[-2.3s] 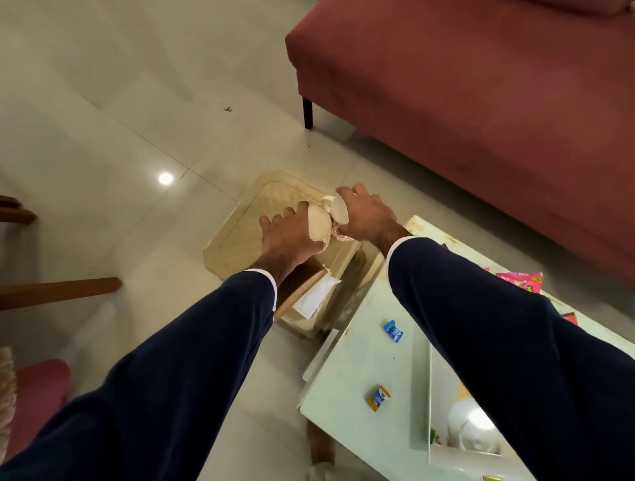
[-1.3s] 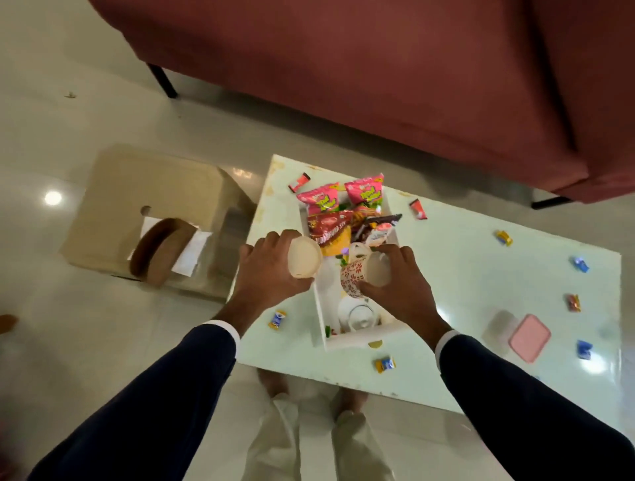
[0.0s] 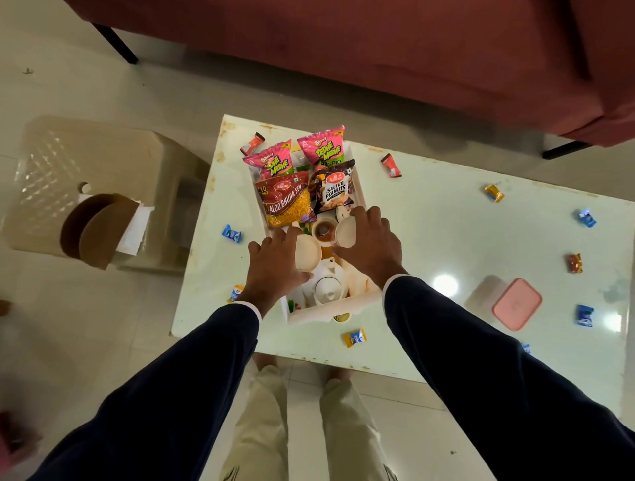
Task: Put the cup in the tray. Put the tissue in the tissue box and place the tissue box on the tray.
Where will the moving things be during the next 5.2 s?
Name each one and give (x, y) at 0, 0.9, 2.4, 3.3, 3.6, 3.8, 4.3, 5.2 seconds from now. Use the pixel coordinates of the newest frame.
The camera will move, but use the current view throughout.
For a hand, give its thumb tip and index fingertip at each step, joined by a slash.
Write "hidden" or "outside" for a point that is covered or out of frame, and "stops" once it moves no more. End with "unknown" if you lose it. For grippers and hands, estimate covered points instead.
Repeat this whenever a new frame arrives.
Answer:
brown semicircular tissue holder: (99, 229) (99, 229) outside outside outside outside outside hidden
white tissues: (135, 229) (135, 229) (100, 224) (91, 205) (13, 121) outside outside hidden
left hand: (314, 275)/(295, 233) (125, 258)/(108, 234) outside outside outside outside outside unknown
right hand: (331, 251)/(355, 216) (181, 233)/(180, 213) (101, 224)/(116, 200) (73, 203)/(97, 196) outside/(26, 102) outside outside unknown

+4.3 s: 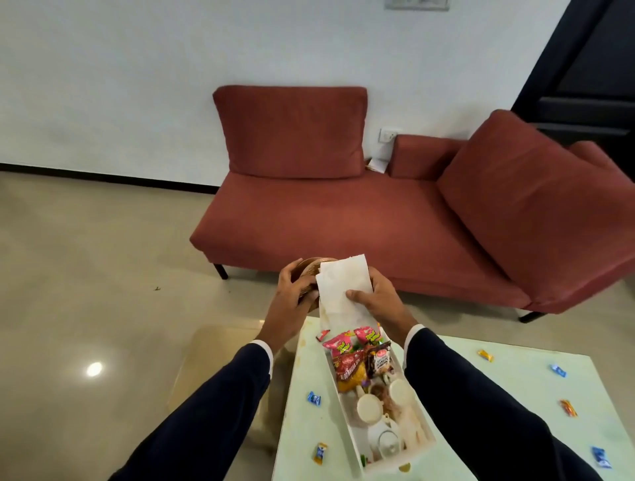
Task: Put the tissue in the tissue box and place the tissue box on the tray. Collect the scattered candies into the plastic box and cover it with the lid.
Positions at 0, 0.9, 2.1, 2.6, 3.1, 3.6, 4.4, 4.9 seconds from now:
brown semicircular tissue holder: (311, 273) (330, 267) (350, 267) (366, 271) (380, 342) (397, 427) (394, 439) (394, 435)
white tissues: (345, 292) (357, 292) (353, 248) (364, 254) (383, 334) (400, 425) (396, 433) (398, 431)
left hand: (315, 294)/(320, 278) (342, 290)/(333, 279) (339, 279)/(324, 237) (355, 286)/(345, 246) (372, 357)/(371, 324) (390, 441)/(388, 417) (381, 452)/(380, 434) (347, 365)/(347, 352)
right hand: (344, 291)/(350, 274) (355, 281)/(350, 279) (381, 216)/(372, 214) (407, 237)/(382, 246) (398, 351)/(390, 326) (418, 434)/(406, 414) (418, 440)/(400, 417) (419, 462)/(433, 458)

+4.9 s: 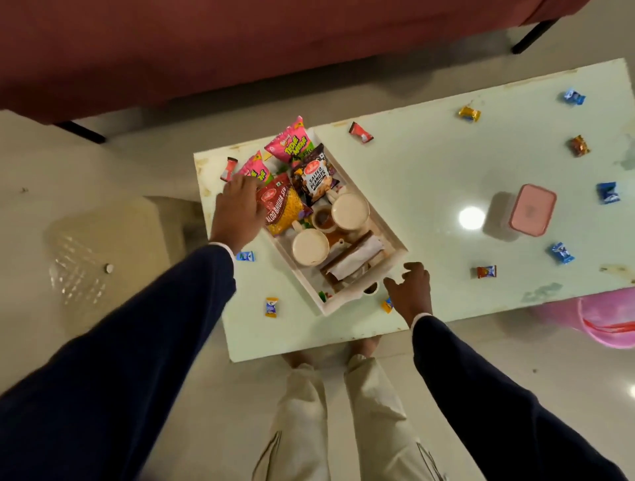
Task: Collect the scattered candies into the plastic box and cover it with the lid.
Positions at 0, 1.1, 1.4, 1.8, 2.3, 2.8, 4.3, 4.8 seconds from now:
cream patterned cup: (311, 247) (311, 247) (312, 248) (314, 248) (366, 243) (420, 233) (431, 237) (431, 237)
cream patterned cup: (349, 211) (349, 211) (351, 212) (353, 212) (384, 187) (409, 178) (418, 185) (418, 185)
brown semicircular tissue holder: (354, 260) (354, 260) (354, 260) (355, 259) (409, 230) (446, 201) (453, 203) (453, 203)
white tissues: (355, 258) (355, 258) (358, 258) (359, 258) (415, 230) (451, 199) (466, 199) (466, 199)
white tray with snacks: (319, 223) (319, 223) (321, 225) (321, 223) (348, 216) (388, 214) (399, 219) (399, 219)
left hand: (261, 206)/(257, 187) (274, 157)/(274, 162) (274, 153)/(276, 154) (272, 153)/(276, 154) (269, 178)/(269, 173) (303, 226)/(298, 220) (377, 220)/(369, 203) (512, 228)/(510, 209)
right hand: (386, 281)/(404, 269) (374, 287)/(384, 279) (374, 288)/(384, 278) (376, 288)/(386, 276) (447, 249)/(447, 236) (486, 196)/(478, 185) (550, 235)/(541, 216) (529, 250)/(548, 194)

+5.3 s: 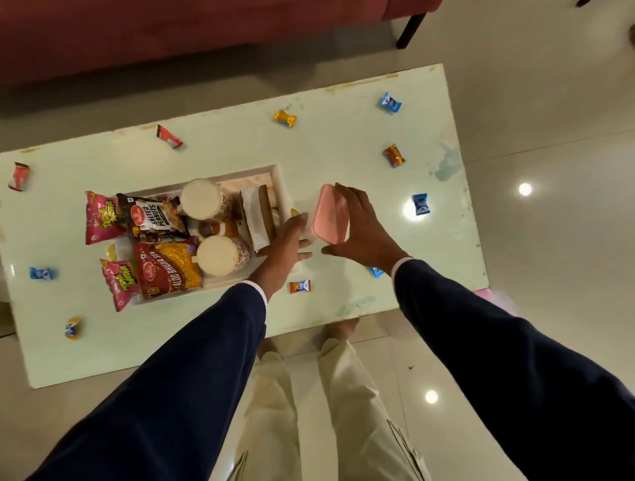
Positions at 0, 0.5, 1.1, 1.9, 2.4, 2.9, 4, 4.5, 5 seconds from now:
clear plastic box: (325, 215) (318, 219) (314, 222) (331, 219) (323, 217) hidden hidden hidden (325, 220)
pink plastic lid: (330, 213) (331, 218) (362, 221) (363, 211) stops
red wrapped candy: (19, 177) (19, 177) (19, 177) (19, 177) (19, 177) (19, 177) (17, 177) (43, 200) (41, 283)
blue wrapped candy: (42, 274) (42, 274) (42, 274) (42, 274) (42, 274) (42, 274) (45, 275) (20, 283) (14, 320)
left hand: (306, 217)/(311, 218) (311, 199)/(320, 198) (325, 204)/(322, 203) (330, 204)/(323, 204) (310, 223)/(301, 196) (261, 222)/(264, 203) (37, 280)/(39, 265) (24, 286)/(19, 271) (19, 325)/(23, 327)
right hand: (322, 254)/(340, 188) (317, 250)/(332, 185) (380, 210)/(374, 199) (355, 222)/(349, 212) (342, 221)/(345, 210) (295, 214)/(290, 199) (27, 200)/outside (24, 202)/(23, 201) (6, 273)/(3, 271)

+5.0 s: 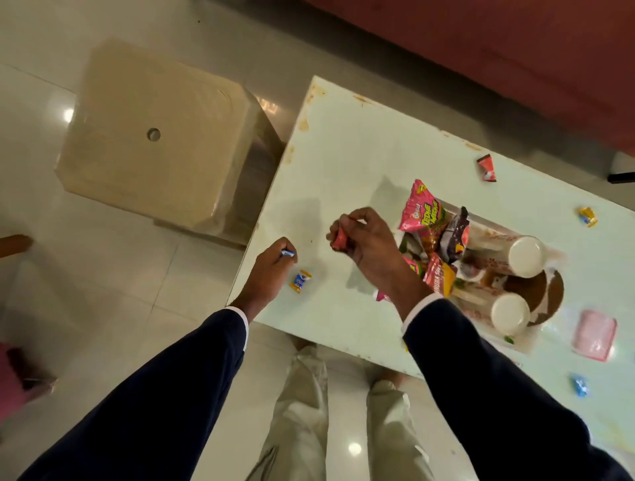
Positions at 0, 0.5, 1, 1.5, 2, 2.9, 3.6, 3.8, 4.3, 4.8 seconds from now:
red wrapped candy: (340, 238) hidden hidden hidden hidden (576, 332) (570, 331) stops
yellow and blue wrapped candy: (416, 342) (416, 342) (414, 343) (436, 361) hidden hidden hidden hidden hidden hidden
brown and blue wrapped candy: (511, 365) (511, 365) (511, 365) (511, 365) (511, 365) (511, 365) (511, 365) (510, 365) (495, 365) hidden
left hand: (291, 261)/(291, 264) (298, 276)/(301, 276) (317, 287)/(305, 275) (342, 301)/(331, 309) (541, 350)/(545, 371) (614, 315)/(589, 314) (560, 350)/(576, 361) (513, 354)/(525, 368) (514, 338)/(533, 352) (546, 213)/(555, 210)
right hand: (341, 219)/(348, 220) (396, 336)/(389, 351) (414, 339)/(430, 349) (437, 350)/(437, 361) (577, 364)/(563, 375) (630, 328)/(601, 327) (560, 385)/(555, 373) (517, 381)/(526, 369) (500, 370)/(504, 365) (575, 283)/(577, 287)

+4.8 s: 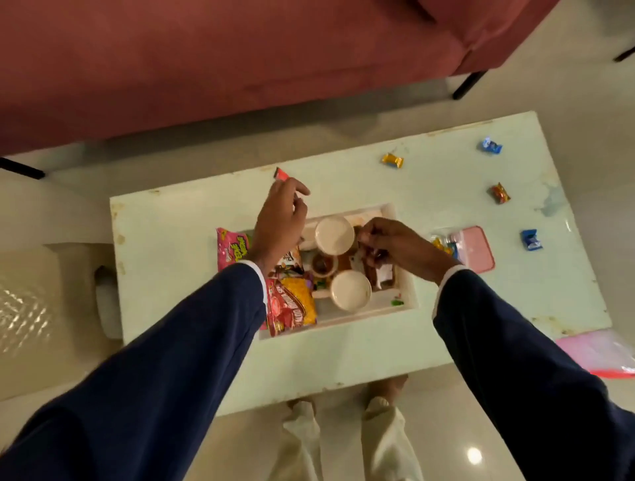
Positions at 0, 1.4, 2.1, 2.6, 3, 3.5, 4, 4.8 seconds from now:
brown and blue wrapped candy: hidden (453, 226) (464, 253) hidden hidden hidden hidden hidden
gold wrapped candy: (392, 160) (401, 166) (428, 212) (452, 251) hidden hidden hidden hidden
blue wrapped candy: (489, 302) (489, 302) (489, 302) (489, 302) (489, 302) (489, 302) (468, 279) (456, 240)
dark blue wrapped candy: (531, 239) (531, 239) (531, 239) (531, 239) (531, 239) (531, 239) (531, 239) (516, 196)
left hand: (298, 201)/(307, 194) (397, 174)/(402, 161) (449, 222)/(450, 219) (452, 253)/(449, 241) (457, 264)/(453, 241) (468, 304)/(476, 296) (478, 275)/(472, 273) (453, 243)/(462, 241)
right hand: (362, 239)/(364, 242) (461, 218)/(453, 211) (463, 256)/(463, 241) (495, 276)/(488, 264) (513, 301)/(507, 289) (490, 308)/(493, 296) (515, 290)/(520, 279) (504, 193)/(510, 188)

